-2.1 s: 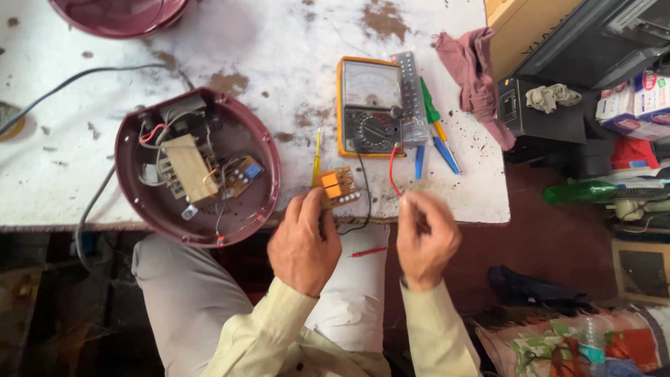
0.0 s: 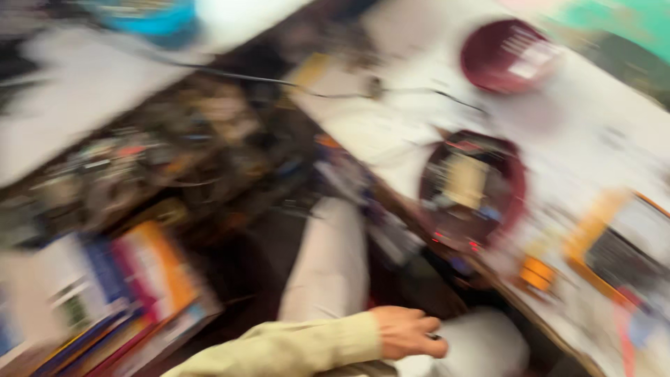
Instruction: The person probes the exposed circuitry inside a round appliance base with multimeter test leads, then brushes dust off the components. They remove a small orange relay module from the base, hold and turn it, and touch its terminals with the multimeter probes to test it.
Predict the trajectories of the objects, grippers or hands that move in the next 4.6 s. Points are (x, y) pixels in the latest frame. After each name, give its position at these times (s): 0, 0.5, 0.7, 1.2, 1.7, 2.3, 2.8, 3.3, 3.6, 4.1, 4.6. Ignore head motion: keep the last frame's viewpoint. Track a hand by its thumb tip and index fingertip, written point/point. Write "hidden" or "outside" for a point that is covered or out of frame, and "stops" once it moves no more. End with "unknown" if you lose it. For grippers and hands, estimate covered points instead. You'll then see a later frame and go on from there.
orange relay module: (538, 274) (538, 274) (538, 274) (538, 274) (538, 274) (538, 274) (533, 278) (531, 275) (530, 276) (529, 275) (522, 274)
red multimeter probe: hidden hidden hidden (530, 352) outside (522, 338) (524, 339) (524, 334) (521, 334) (518, 333) (509, 328)
black multimeter probe: (431, 336) hidden hidden hidden (428, 306) (459, 301) (461, 304) (440, 315) (439, 317) (438, 323) (439, 324)
left hand: (418, 346)/(439, 348) (481, 280)/(499, 258) (473, 258)/(489, 237) outside (444, 305)/(458, 290) (472, 305)/(483, 286) (479, 310)/(481, 294) (468, 311)/(478, 301) (471, 311)/(474, 302) (471, 308)/(471, 305) (455, 307)/(470, 301)

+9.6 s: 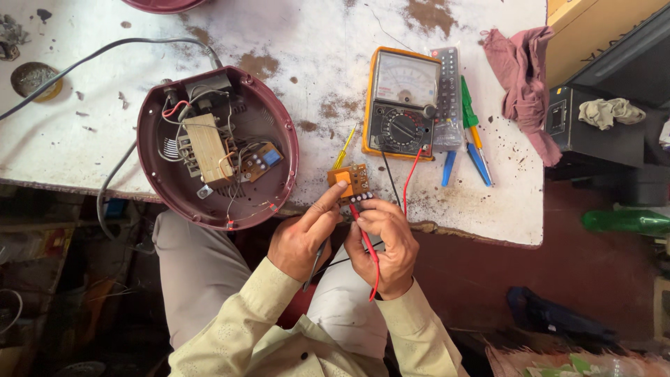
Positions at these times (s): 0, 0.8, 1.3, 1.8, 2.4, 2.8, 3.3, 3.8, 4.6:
red multimeter probe: (362, 229) (358, 234) (356, 233) (355, 232) (386, 252) (331, 267) (305, 244) (312, 235) (318, 255)
black multimeter probe: (318, 253) (313, 253) (312, 251) (311, 250) (354, 235) (341, 274) (490, 259) (368, 237) (364, 237)
left hand: (329, 225)/(335, 214) (320, 232)/(335, 214) (317, 232)/(334, 212) (317, 231)/(333, 212) (334, 249)/(338, 237) (335, 271)/(325, 263) (315, 245)/(312, 224) (326, 231)/(316, 207) (329, 230)/(334, 223)
right hand: (354, 221)/(363, 223) (351, 224)/(360, 225) (349, 226)/(358, 226) (347, 225)/(357, 226) (371, 242)/(382, 239) (352, 286)/(340, 264) (503, 292)/(477, 237) (360, 232)/(370, 227) (357, 228)/(368, 228)

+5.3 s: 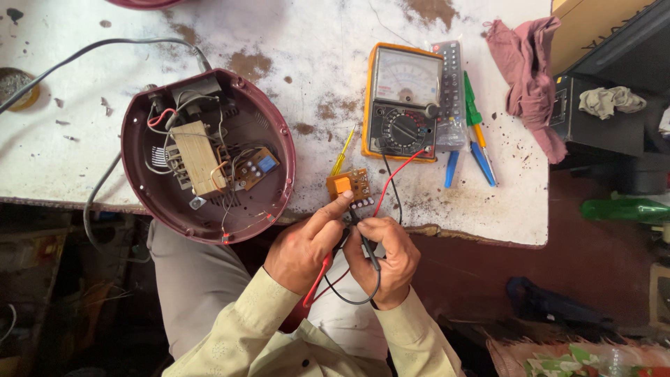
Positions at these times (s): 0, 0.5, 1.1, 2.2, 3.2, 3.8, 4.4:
red multimeter probe: (322, 270) (320, 260) (322, 259) (315, 258) (316, 256) (319, 255) (319, 241)
black multimeter probe: (362, 237) (357, 241) (358, 240) (362, 241) (359, 247) (360, 248) (394, 227)
left hand: (328, 238)/(329, 236) (326, 233)/(332, 227) (331, 231)/(332, 228) (328, 224)/(335, 212) (323, 230)/(339, 208) (328, 227)/(334, 221) (334, 225)/(332, 216)
right hand: (355, 228)/(365, 228) (347, 232)/(357, 231) (346, 229)/(357, 228) (353, 228)/(364, 232) (347, 232)/(359, 235) (348, 231)/(360, 234) (385, 218)/(395, 211)

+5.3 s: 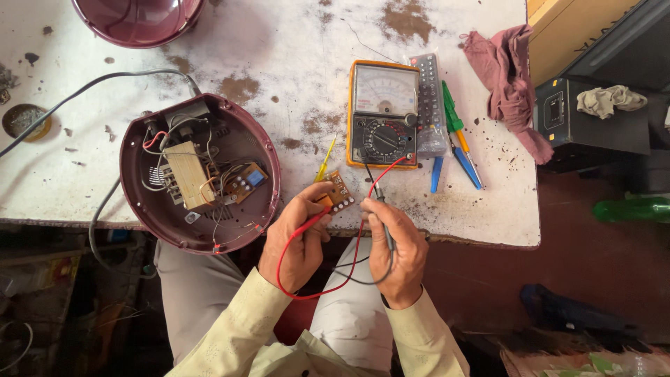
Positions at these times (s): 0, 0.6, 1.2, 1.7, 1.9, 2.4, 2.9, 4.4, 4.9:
orange relay module: (334, 195) (333, 195) (346, 212) (348, 214) (349, 213) (348, 213) (352, 212) (335, 207) (334, 208)
red multimeter probe: (311, 221) (303, 224) (316, 258) (322, 261) (321, 264) (313, 262) (330, 251) (324, 247) (321, 241)
black multimeter probe: (385, 222) (367, 214) (386, 221) (398, 219) (402, 218) (405, 224) (399, 227) (375, 229) (372, 230)
left hand: (323, 217)/(324, 211) (322, 208)/(318, 202) (335, 226)/(326, 197) (340, 235)/(324, 217) (343, 243)/(328, 231) (344, 238)/(331, 222) (355, 222)/(339, 193) (332, 236)/(333, 220) (325, 233)/(332, 218)
right hand: (369, 214)/(369, 200) (348, 211)/(357, 196) (372, 220)/(377, 216) (381, 217)/(388, 212) (385, 217)/(394, 211) (385, 224)/(396, 217) (381, 227)/(390, 220) (357, 229)/(367, 222) (354, 230)/(362, 224)

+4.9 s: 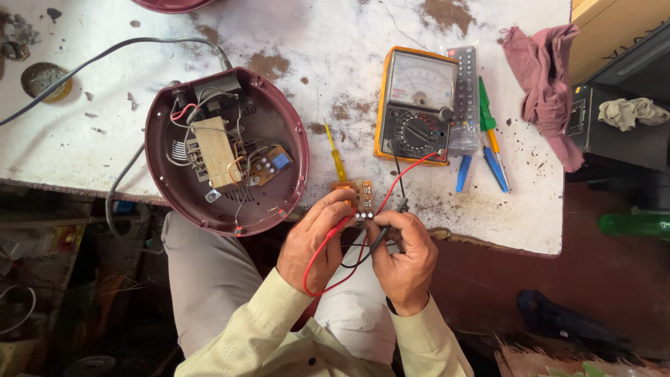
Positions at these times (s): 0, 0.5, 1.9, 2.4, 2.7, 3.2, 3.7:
red multimeter probe: (336, 230) (337, 232) (339, 251) (344, 246) (347, 242) (358, 296) (428, 277)
black multimeter probe: (388, 224) (389, 224) (391, 232) (393, 230) (395, 227) (366, 273) (320, 275)
left hand: (340, 223)/(350, 209) (338, 223)/(346, 212) (342, 230)/(344, 222) (344, 226)/(347, 221) (347, 222)/(348, 218) (352, 265)/(350, 258) (322, 259)/(337, 244)
right hand: (369, 223)/(379, 217) (368, 225)/(377, 217) (377, 219)/(379, 217) (379, 219)/(379, 216) (383, 219)/(383, 215) (376, 263)/(382, 250) (410, 258)/(419, 241)

